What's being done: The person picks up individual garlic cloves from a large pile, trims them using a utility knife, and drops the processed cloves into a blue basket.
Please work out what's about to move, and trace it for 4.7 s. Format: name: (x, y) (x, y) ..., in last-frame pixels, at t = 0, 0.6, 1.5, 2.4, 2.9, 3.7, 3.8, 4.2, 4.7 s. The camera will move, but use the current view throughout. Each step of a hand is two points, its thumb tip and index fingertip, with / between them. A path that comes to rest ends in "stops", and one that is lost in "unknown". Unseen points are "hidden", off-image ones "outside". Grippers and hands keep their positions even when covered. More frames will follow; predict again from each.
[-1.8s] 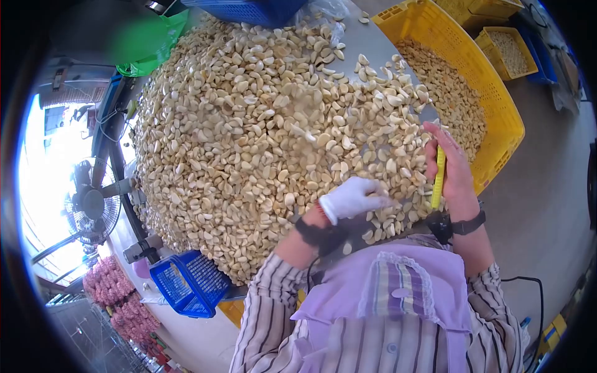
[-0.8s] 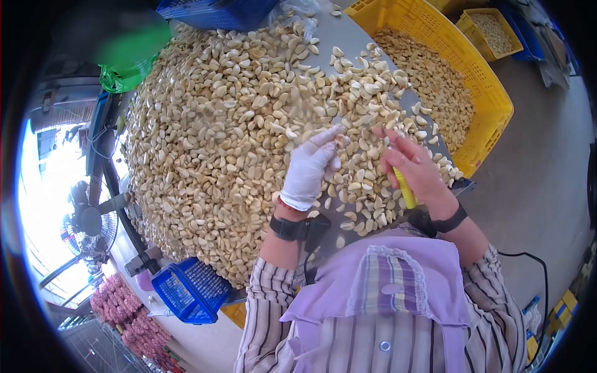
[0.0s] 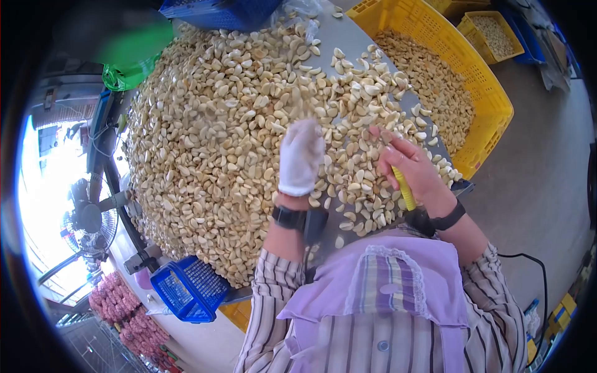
yellow utility knife: (399, 177) (385, 176) (399, 167) (402, 164) (400, 169) (338, 190) (340, 189) (349, 186) (369, 178)
left hand: (300, 125)/(309, 124) (353, 148)/(348, 141) (313, 107)/(305, 102) (312, 165)/(307, 150) (237, 151)/(233, 147) (300, 187)/(302, 185) (309, 196)/(313, 188) (302, 190)/(304, 176) (285, 195)/(280, 190)
right hand: (384, 151)/(371, 134) (367, 164)/(361, 135) (384, 139)/(373, 127) (391, 134)/(379, 126) (392, 134)/(378, 129) (324, 199)/(309, 166) (327, 199)/(311, 168) (333, 189)/(320, 158) (352, 155)/(344, 141)

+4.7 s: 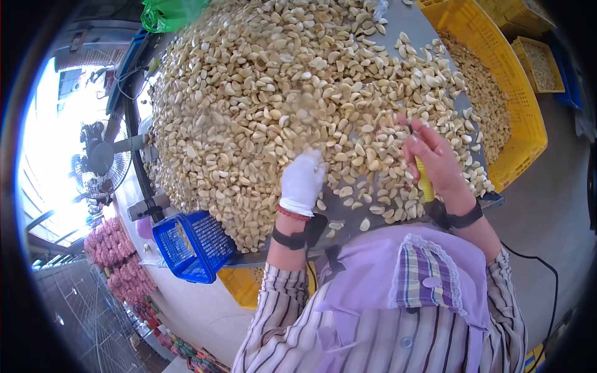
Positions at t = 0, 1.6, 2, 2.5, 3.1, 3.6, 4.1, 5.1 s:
yellow utility knife: (420, 164) (406, 172) (395, 173) (366, 194) (399, 178) (468, 154) (492, 152) (477, 166)
left hand: (325, 164)/(320, 157) (173, 221)/(175, 216) (212, 203)/(198, 197) (317, 184)/(321, 170) (331, 171)/(328, 169) (405, 165)/(397, 150) (367, 134)/(364, 114) (398, 161)/(398, 157)
right hand: (411, 138)/(402, 122) (388, 151)/(375, 129) (378, 143)/(366, 131) (349, 190)/(336, 162) (385, 151)/(376, 143) (478, 114)/(461, 102) (507, 121)/(493, 108) (487, 132)/(473, 117)

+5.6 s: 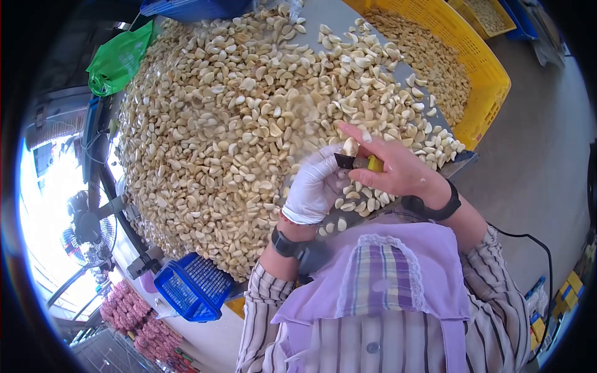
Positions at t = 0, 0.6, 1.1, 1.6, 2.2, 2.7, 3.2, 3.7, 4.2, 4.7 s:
yellow utility knife: (375, 165) (428, 126) (492, 106) (428, 93) (378, 139) (398, 121) (388, 122) (381, 123) (365, 128) (366, 130)
left hand: (332, 157)/(340, 144) (299, 126)/(299, 120) (458, 108)/(458, 100) (319, 80)/(311, 75) (334, 107)/(336, 112) (311, 62)/(306, 61) (266, 56)/(260, 56) (306, 87)/(301, 76) (331, 113)/(323, 93) (327, 109)/(328, 102)
right hand: (354, 178)/(342, 123) (422, 89)/(400, 86) (508, 73)/(481, 53) (429, 56)/(406, 50) (359, 125)/(341, 103) (383, 90)/(368, 82) (370, 93)/(356, 85) (364, 96)/(353, 86) (347, 122)/(339, 92) (348, 129)/(334, 98)

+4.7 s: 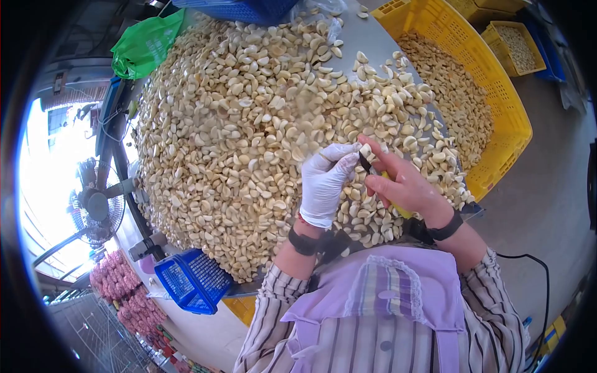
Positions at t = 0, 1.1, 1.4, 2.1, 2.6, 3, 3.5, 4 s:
yellow utility knife: (385, 183) (443, 156) (448, 151) (413, 141) (471, 135) (473, 149) (422, 146) (394, 172)
left hand: (353, 157)/(355, 148) (410, 156)/(413, 147) (352, 108)/(360, 90) (319, 127)/(320, 115) (375, 108)/(370, 105) (265, 88)/(258, 82) (329, 185)/(330, 166) (295, 129)/(284, 120)
right hand: (369, 181)/(361, 143) (446, 122)/(431, 111) (456, 116)/(437, 105) (399, 113)/(397, 109) (480, 95)/(471, 91) (480, 110)/(467, 101) (423, 105)/(403, 99) (389, 134)/(370, 133)

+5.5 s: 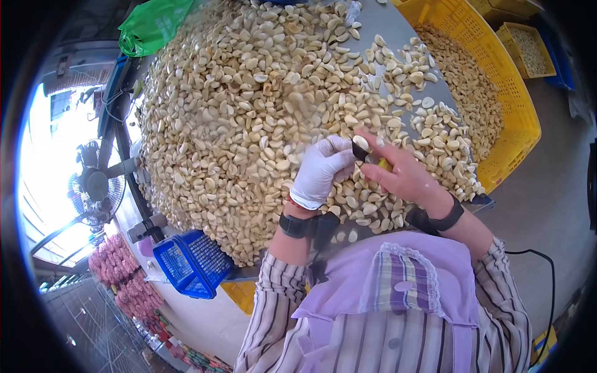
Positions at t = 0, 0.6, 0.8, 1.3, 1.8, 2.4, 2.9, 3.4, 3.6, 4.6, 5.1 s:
yellow utility knife: (383, 166) (409, 163) (404, 161) (413, 153) (412, 155) (396, 167) (400, 172) (424, 158) (424, 158) (403, 167) (404, 158)
left hand: (350, 152)/(351, 149) (330, 108)/(329, 98) (334, 106)/(331, 100) (362, 122)/(354, 111) (353, 118)/(348, 110) (370, 142)/(370, 128) (365, 140)/(367, 135) (367, 100)/(361, 96) (365, 106)/(362, 107) (333, 107)/(317, 97) (335, 120)/(336, 106)
right hand: (366, 170)/(359, 137) (399, 137)/(386, 125) (394, 141)/(384, 127) (405, 131)/(399, 114) (405, 131)/(400, 120) (382, 161)/(377, 121) (387, 147)/(376, 132) (421, 121)/(406, 110) (420, 124)/(406, 112) (391, 143)/(384, 127) (397, 134)/(385, 125)

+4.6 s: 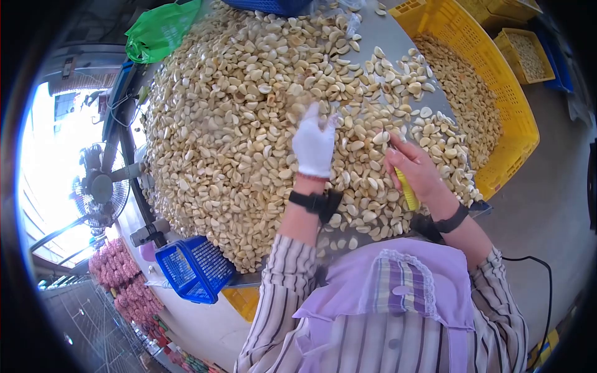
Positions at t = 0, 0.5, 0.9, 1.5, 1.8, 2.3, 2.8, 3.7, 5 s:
yellow utility knife: (401, 175) (402, 167) (387, 168) (375, 188) (378, 197) (395, 194) (380, 211) (336, 217) (342, 211)
peeled garlic clove: hidden (335, 124) (350, 143) (356, 167) hidden hidden hidden hidden hidden
peeled garlic clove: hidden hidden hidden hidden hidden hidden hidden (297, 212) (320, 195)
left hand: (333, 118)/(318, 108) (335, 131)/(337, 117) (347, 147)/(354, 133) (341, 169)/(347, 164) (325, 191)/(336, 183) (162, 262)/(160, 259) (292, 176)/(286, 170) (290, 218)/(292, 210) (308, 202)/(309, 193)
right hand: (389, 152)/(383, 137) (394, 144)/(383, 135) (374, 170)/(371, 139) (356, 196)/(352, 151) (363, 185)/(354, 161) (381, 167)/(370, 150) (363, 184)/(355, 168) (320, 215)/(307, 190) (327, 219)/(314, 183)

